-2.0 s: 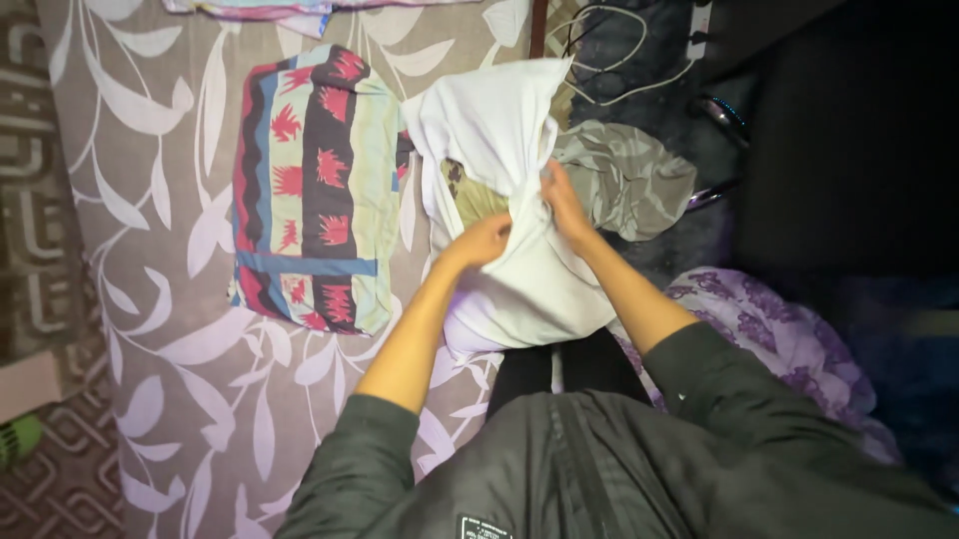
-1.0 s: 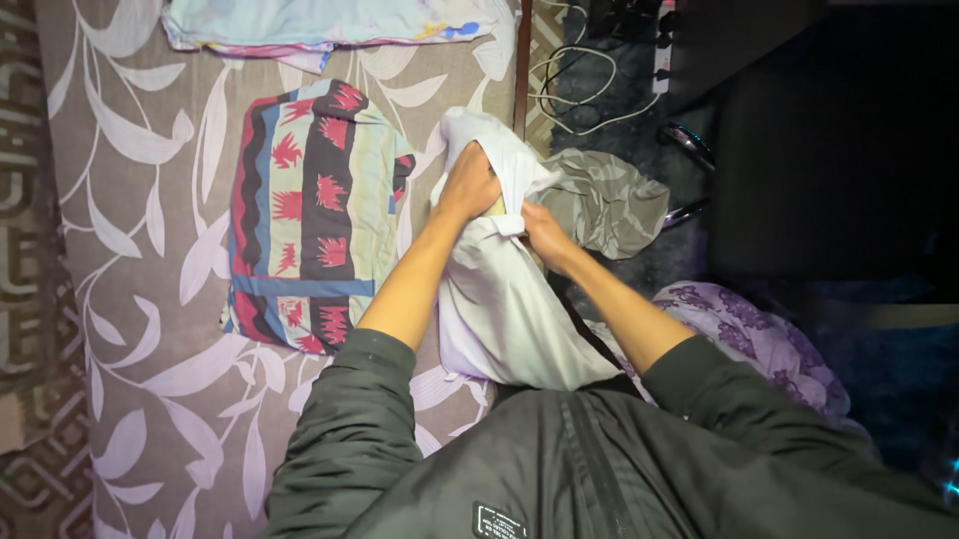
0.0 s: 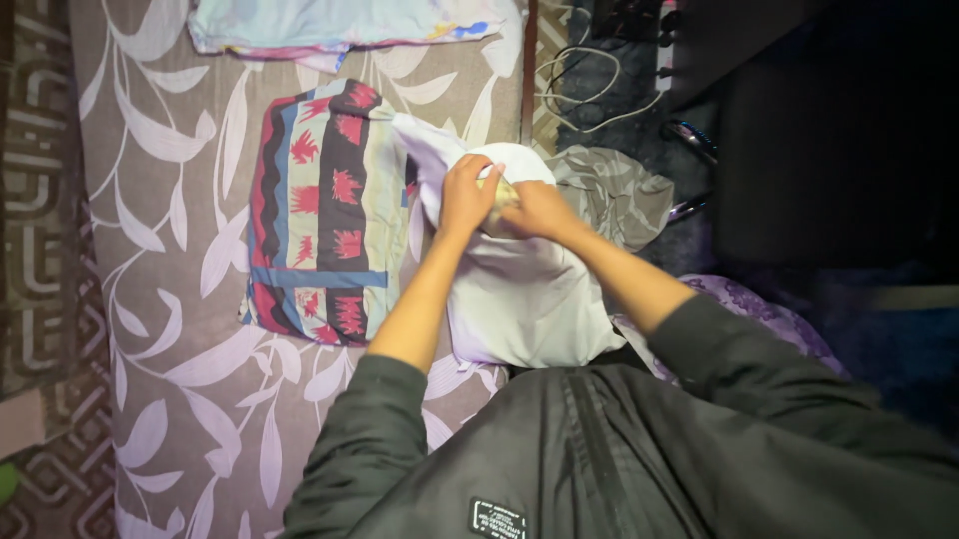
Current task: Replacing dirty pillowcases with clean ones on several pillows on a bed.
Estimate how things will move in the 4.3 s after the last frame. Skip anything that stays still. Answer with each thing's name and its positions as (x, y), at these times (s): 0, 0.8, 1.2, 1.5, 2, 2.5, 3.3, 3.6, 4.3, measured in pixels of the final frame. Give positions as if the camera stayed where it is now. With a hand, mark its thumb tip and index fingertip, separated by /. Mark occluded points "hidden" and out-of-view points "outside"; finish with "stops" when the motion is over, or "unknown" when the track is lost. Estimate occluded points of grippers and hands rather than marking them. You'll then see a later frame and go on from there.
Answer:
white pillowcase: (517, 281) (524, 279) (513, 273) (525, 275) (541, 253) (544, 261) (521, 304) (557, 288) (552, 206)
yellow floral pillow with lettering: (502, 204) (548, 215) (542, 223) (571, 224) (615, 202) (593, 202) (522, 266) (547, 262) (549, 316)
left hand: (502, 165)/(492, 163) (438, 148)/(419, 139) (449, 181)/(451, 173) (492, 172)/(497, 187) (503, 190)/(480, 162) (556, 227)/(533, 191) (480, 297)/(463, 262) (545, 286)/(530, 245) (471, 342)/(488, 325)
right hand: (507, 213)/(516, 207) (594, 223)/(583, 219) (592, 244)/(580, 201) (576, 244)/(588, 195) (608, 210)/(622, 166) (591, 204)/(608, 163) (574, 213)/(558, 196) (570, 227)/(556, 217) (601, 182)/(604, 201)

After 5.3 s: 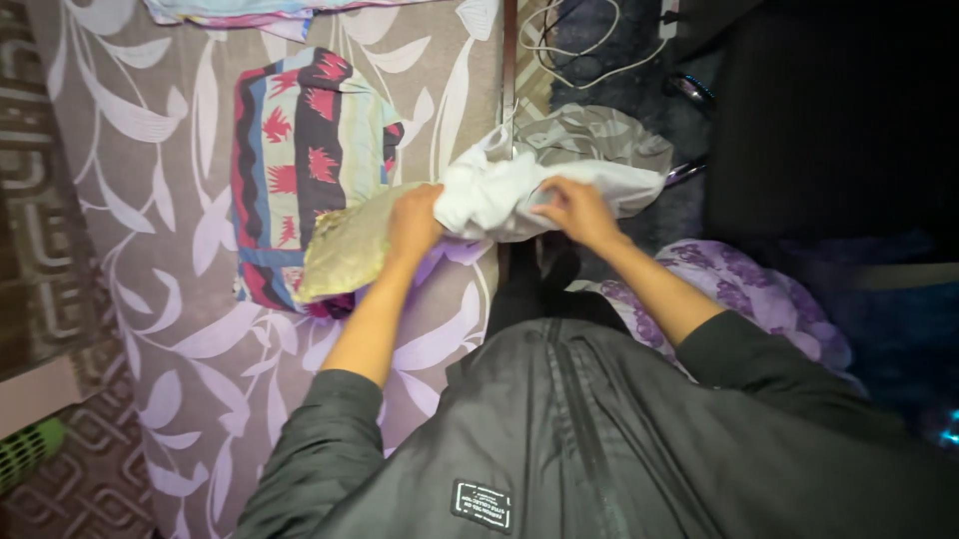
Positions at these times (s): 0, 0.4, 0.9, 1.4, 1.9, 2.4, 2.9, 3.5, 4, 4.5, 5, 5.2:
white pillowcase: (517, 192) (474, 205) (521, 188) (528, 224) (534, 177) (519, 165) (531, 173) (519, 197) (540, 211) (564, 195) (563, 198) (566, 211)
yellow floral pillow with lettering: (360, 244) (311, 268) (373, 236) (400, 194) (426, 201) stops
left hand: (438, 210)/(444, 194) (382, 235)/(388, 217) (365, 240)/(355, 221) (338, 208)/(322, 192) (524, 204)/(512, 133) (504, 161)/(534, 149) (514, 212)/(508, 167) (553, 209)/(539, 173) (567, 225)/(573, 176) (593, 227)/(578, 159) (609, 226)/(602, 192) (604, 220)/(601, 200)
right hand: (534, 212)/(546, 194) (594, 178)/(591, 169) (641, 131)/(624, 130) (583, 225)/(590, 211) (581, 183)/(572, 179) (590, 176)/(598, 142) (602, 155)/(596, 152) (553, 177)/(549, 164) (608, 172)/(557, 170) (576, 207)/(584, 182) (613, 194)/(601, 181) (591, 233)/(617, 194)

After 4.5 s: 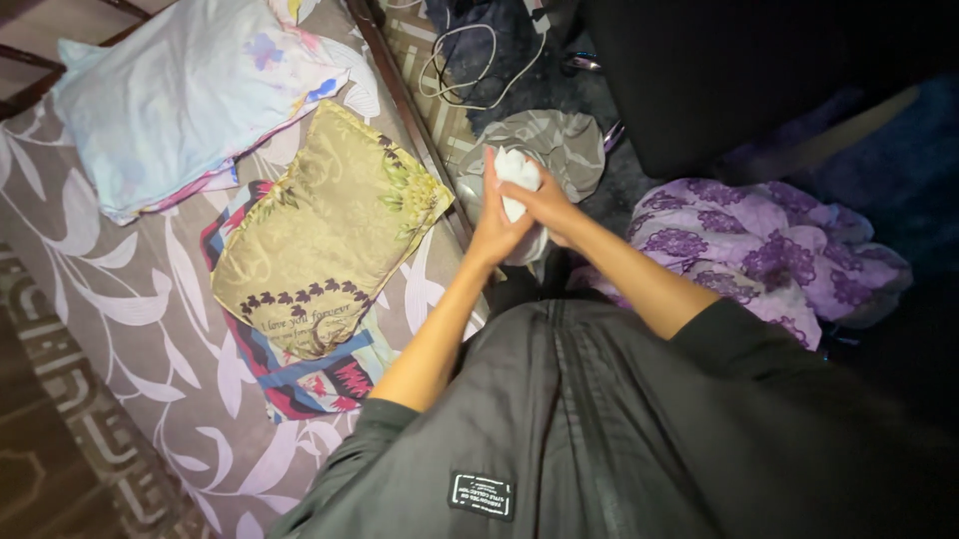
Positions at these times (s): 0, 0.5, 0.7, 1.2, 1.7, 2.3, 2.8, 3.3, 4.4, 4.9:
white pillowcase: (515, 183) (520, 185) (533, 192) (584, 170) (606, 173) stops
yellow floral pillow with lettering: (327, 235) (327, 235) (327, 235) (327, 235) (327, 235) (327, 235) (219, 272) (191, 243) (364, 313) (390, 311)
striped pillow with red leaf pattern: (318, 380) (318, 380) (318, 380) (318, 380) (318, 380) (318, 380) (318, 380) (318, 380) (297, 290) (249, 286)
left hand: (520, 200)/(480, 144) (535, 194)/(521, 166) (533, 191)/(528, 174) (512, 206)/(513, 204) (475, 244)/(481, 243) (439, 327)/(444, 324) (346, 274)/(322, 300) (323, 267)/(330, 281) (352, 326)/(364, 335) (235, 330)/(243, 329)
right hand: (499, 188)/(501, 163) (529, 164)/(519, 157) (525, 207)/(539, 163) (572, 193)/(594, 149) (516, 241)/(518, 245) (456, 275)/(456, 279) (431, 226)/(428, 225) (429, 232)/(434, 234) (424, 275)/(438, 273) (431, 261)/(446, 256)

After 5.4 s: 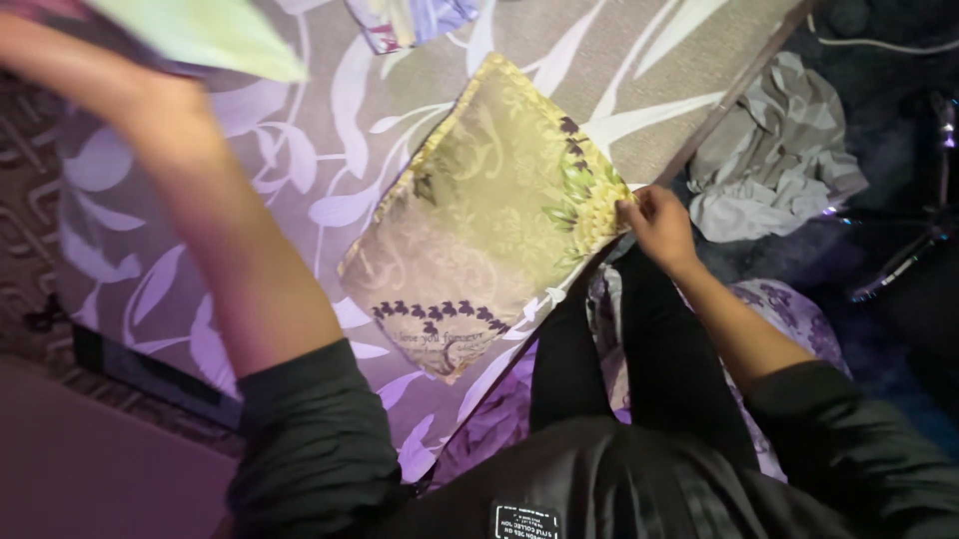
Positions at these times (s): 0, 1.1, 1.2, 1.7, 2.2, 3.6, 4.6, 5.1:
yellow floral pillow with lettering: (479, 213) (463, 229) (463, 229) (463, 229) (417, 270) hidden hidden hidden
striped pillow with red leaf pattern: (202, 33) (331, 114) (323, 111) (371, 90) outside stops
lavender and cream pillowcase: (427, 21) (365, 55) (362, 56) (580, 49) (562, 261) outside outside outside
left hand: outside (229, 122)/(241, 115) (226, 131)/(233, 102) (370, 166)/(380, 158) (576, 225)/(549, 180) outside (470, 330)/(478, 287) (479, 274)/(501, 230)

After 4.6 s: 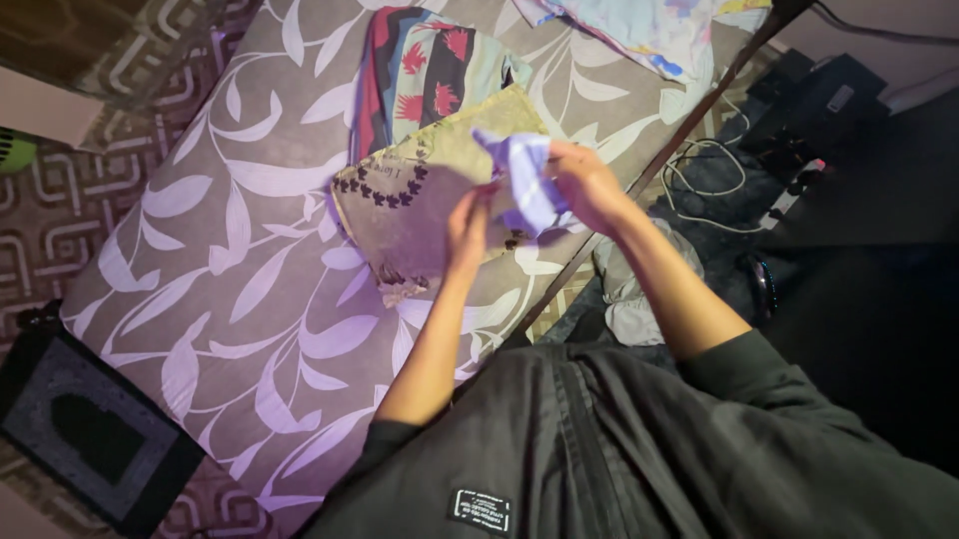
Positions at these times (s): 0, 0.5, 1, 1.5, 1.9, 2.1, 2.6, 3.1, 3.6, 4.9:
lavender and cream pillowcase: (527, 180) (524, 190) (513, 137) (511, 180) (524, 180) (553, 202) (614, 218) (628, 227) (594, 235) (607, 230)
left hand: (481, 202)/(484, 190) (485, 185)/(495, 173) (457, 208)/(475, 190) (468, 176)/(489, 157) (459, 170)/(486, 148) (478, 176)/(487, 167) (579, 221)/(581, 226) (581, 208)/(599, 195) (540, 155)/(562, 162) (669, 270)/(677, 266)
right hand: (555, 170)/(529, 148) (515, 210)/(499, 200) (539, 232)/(534, 212) (552, 268)/(533, 249) (589, 211)/(571, 197) (634, 173)/(612, 161) (676, 166)/(632, 171) (699, 172)/(676, 160) (646, 215)/(628, 204) (611, 217)/(597, 210)

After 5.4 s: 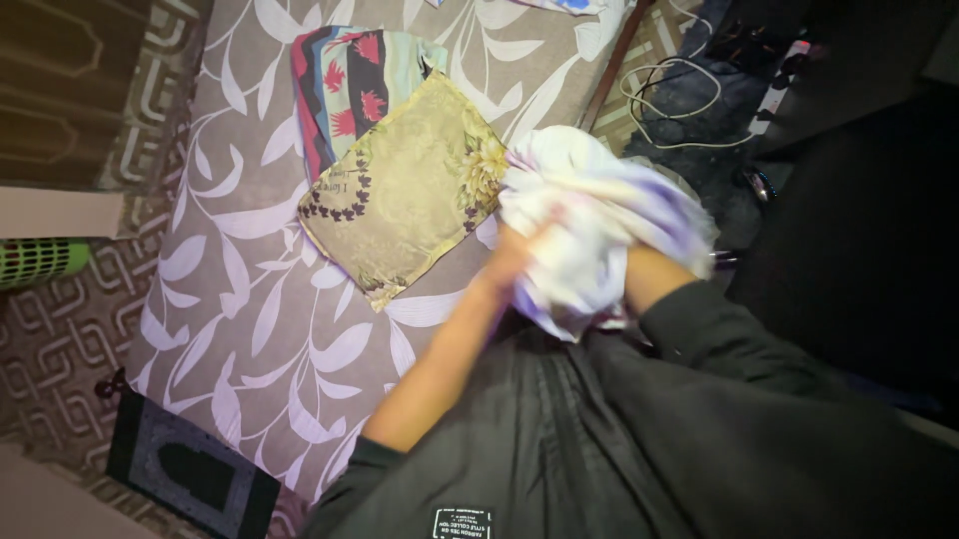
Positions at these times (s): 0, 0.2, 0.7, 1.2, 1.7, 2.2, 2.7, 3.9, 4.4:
lavender and cream pillowcase: (592, 222) (510, 204) (558, 166) (551, 166) (502, 133) (505, 182) (564, 168) (514, 163) (526, 150)
left hand: (543, 213)/(554, 205) (428, 169)/(440, 171) (438, 189)/(432, 205) (510, 152)/(520, 134) (482, 143)/(497, 142) (366, 175)/(375, 163) (528, 188)/(495, 136) (545, 185)/(518, 144) (495, 76)/(503, 85)
right hand: (525, 215)/(510, 211) (540, 222)/(523, 222) (674, 99)/(633, 88) (591, 93)/(576, 95) (536, 181)/(537, 172) (644, 95)/(621, 97) (584, 123)/(564, 128) (541, 137)/(535, 133) (546, 139)/(538, 112)

